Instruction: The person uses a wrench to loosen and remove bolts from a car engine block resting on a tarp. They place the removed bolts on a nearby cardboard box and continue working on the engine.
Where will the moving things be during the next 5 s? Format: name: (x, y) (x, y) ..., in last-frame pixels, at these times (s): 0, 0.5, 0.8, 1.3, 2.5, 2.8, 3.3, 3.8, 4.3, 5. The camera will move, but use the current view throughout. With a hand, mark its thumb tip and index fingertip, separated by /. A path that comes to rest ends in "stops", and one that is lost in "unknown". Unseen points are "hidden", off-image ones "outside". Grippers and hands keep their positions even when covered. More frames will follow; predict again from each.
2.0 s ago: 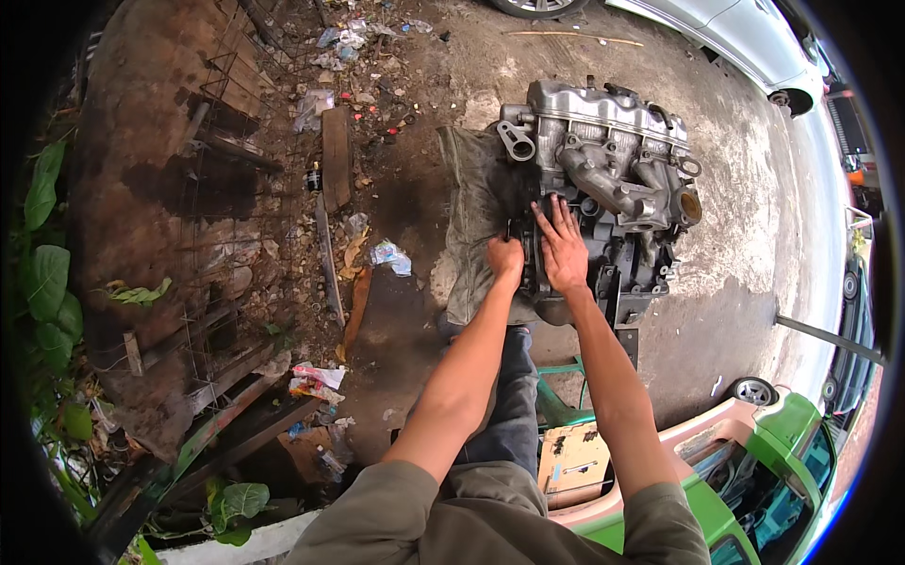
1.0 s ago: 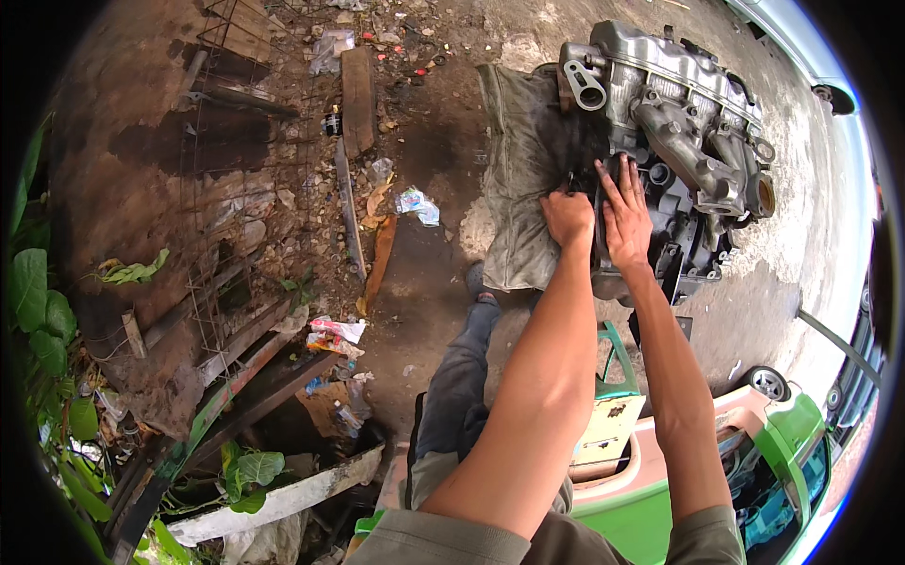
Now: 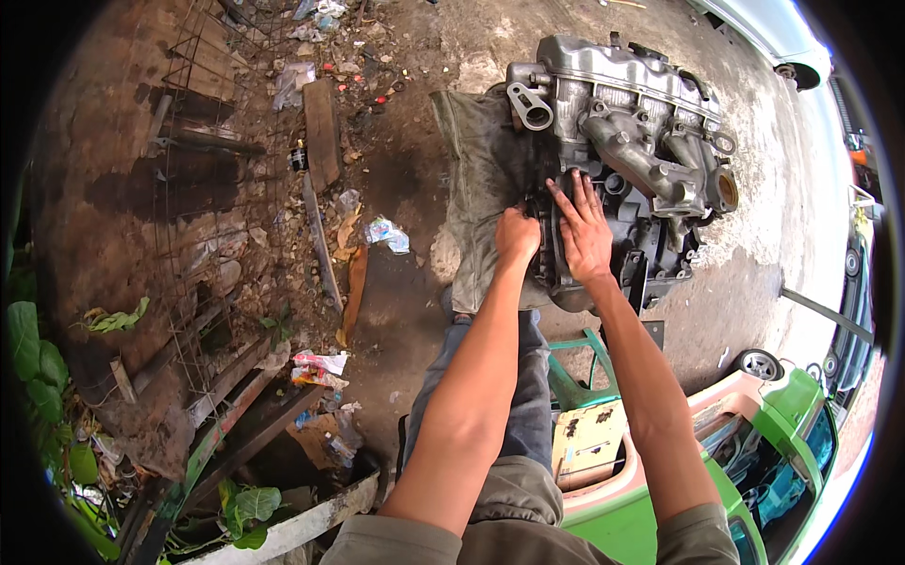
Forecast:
left hand: (526, 219)/(525, 205) (524, 223)/(526, 207) (522, 220)/(532, 207) (524, 217)/(524, 205) (523, 219)/(524, 205) (521, 220)/(524, 220) (511, 215)/(523, 211) (517, 219)/(508, 216) (516, 226)/(509, 221) (504, 212)/(501, 219)

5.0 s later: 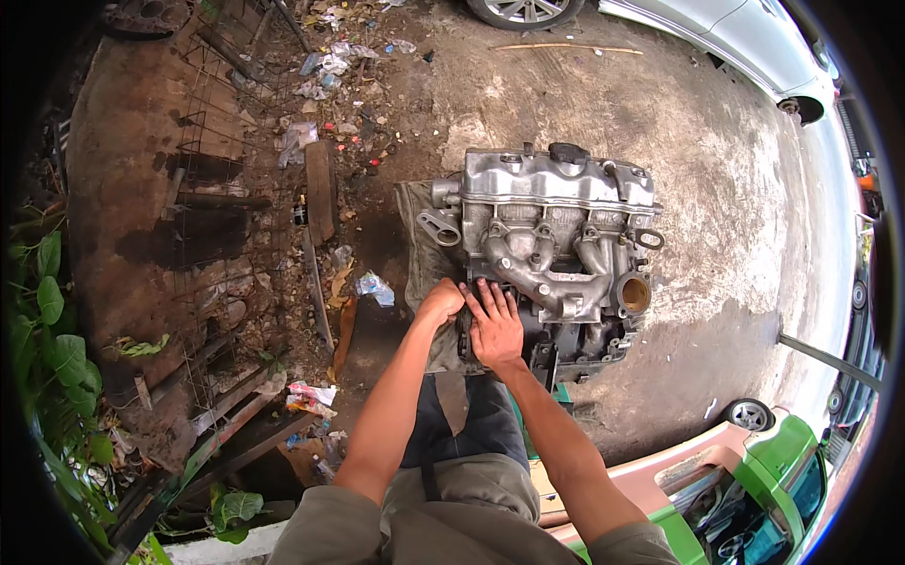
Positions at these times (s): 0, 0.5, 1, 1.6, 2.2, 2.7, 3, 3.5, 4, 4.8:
small silver combination wrench: (458, 295) (456, 296) (464, 268) (464, 287) (441, 267) (424, 287) (424, 289) (438, 332) (441, 319) (459, 307)
left hand: (456, 295)/(455, 300) (456, 296)/(462, 298) (465, 283)/(462, 277) (466, 287)/(468, 271) (447, 263)/(449, 256) (429, 280)/(428, 279) (412, 281)/(404, 285) (449, 333)/(456, 323) (450, 324)/(455, 318) (449, 317)/(460, 296)

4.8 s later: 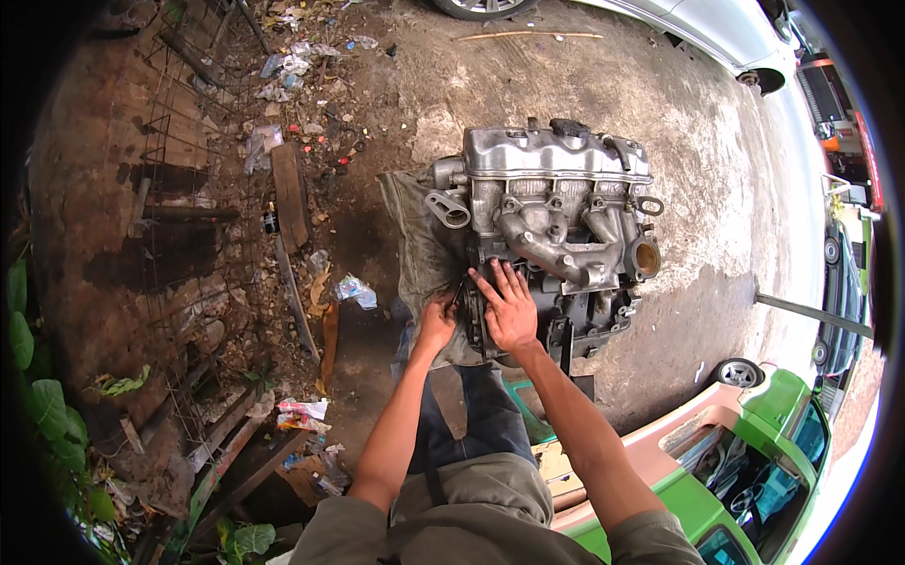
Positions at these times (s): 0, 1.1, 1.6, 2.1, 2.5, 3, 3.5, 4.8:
small silver combination wrench: (455, 297) (459, 294) (453, 302) (458, 295) (455, 288) (435, 289) (427, 282) (451, 259)
left hand: (447, 308)/(456, 286) (459, 298)/(462, 283) (454, 306)/(461, 294) (457, 296)/(464, 291) (461, 281)/(462, 286) (442, 289)/(448, 283) (439, 278)/(438, 275) (452, 259)/(453, 259)

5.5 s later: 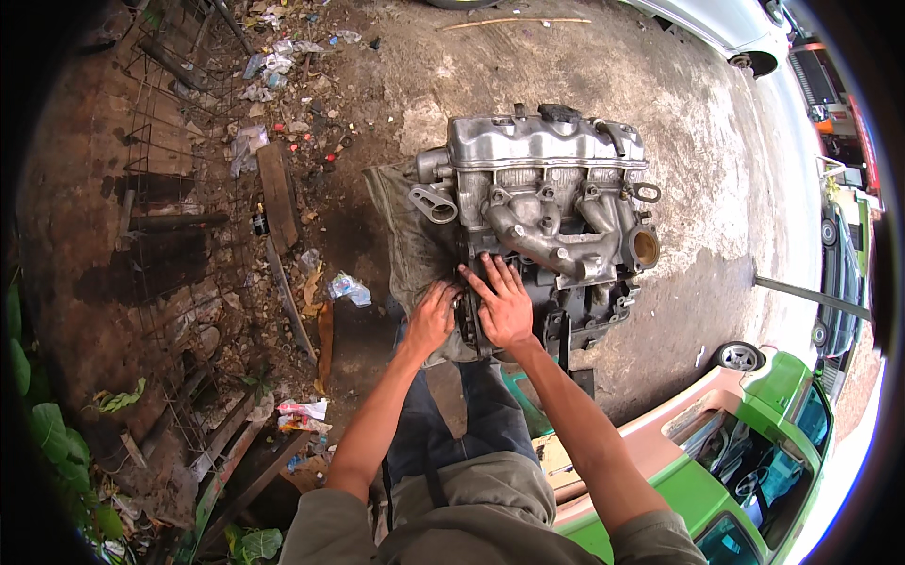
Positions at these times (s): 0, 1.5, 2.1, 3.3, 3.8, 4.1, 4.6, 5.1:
small silver combination wrench: (450, 290) (429, 280) (448, 294) (425, 290) (434, 285) (436, 274) (446, 249) (441, 252)
left hand: (451, 301)/(455, 286) (429, 279)/(437, 275) (447, 298)/(451, 285) (429, 289)/(434, 283) (438, 286)/(441, 280) (439, 276)/(442, 272) (448, 255)/(448, 249) (438, 244)/(440, 253)

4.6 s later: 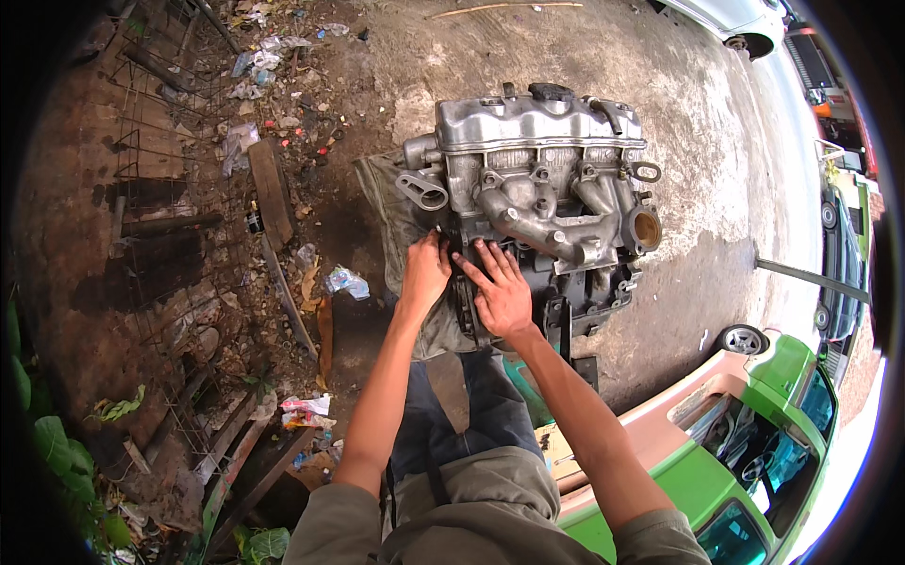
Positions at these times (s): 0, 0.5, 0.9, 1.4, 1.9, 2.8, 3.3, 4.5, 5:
small silver combination wrench: (440, 237) (436, 241) (409, 244) (425, 271) (425, 269) (435, 237) (429, 244) (429, 264) (434, 240)
left hand: (442, 244)/(443, 237) (433, 233)/(435, 242) (413, 241)/(417, 245) (437, 270)/(434, 270) (436, 265)/(433, 266) (444, 242)/(440, 240) (432, 240)/(434, 248) (438, 266)/(437, 264) (441, 247)/(440, 243)

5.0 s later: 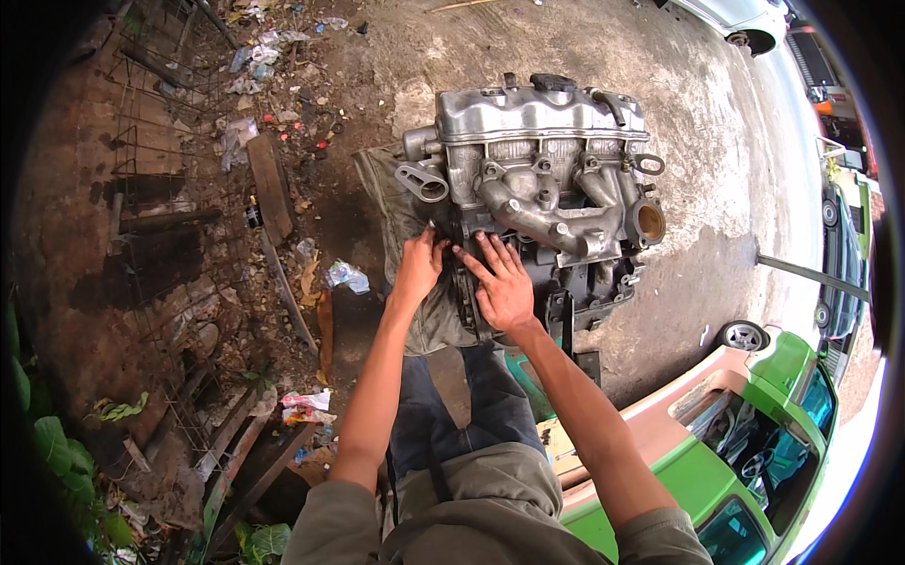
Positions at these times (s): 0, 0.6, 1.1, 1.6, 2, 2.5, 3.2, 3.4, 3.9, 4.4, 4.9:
small silver combination wrench: (434, 233) (417, 243) (418, 257) (426, 256) (436, 244) (428, 244) (423, 250) (424, 252) (429, 258) (445, 252) (437, 232)
left hand: (441, 240)/(440, 236) (424, 235)/(425, 242) (436, 257)/(434, 258) (440, 252)/(436, 254) (444, 250)/(439, 246) (440, 249)/(436, 251) (437, 251)/(433, 253) (438, 251)/(434, 254) (441, 252)/(435, 254) (441, 257)/(442, 241) (442, 239)/(442, 247)

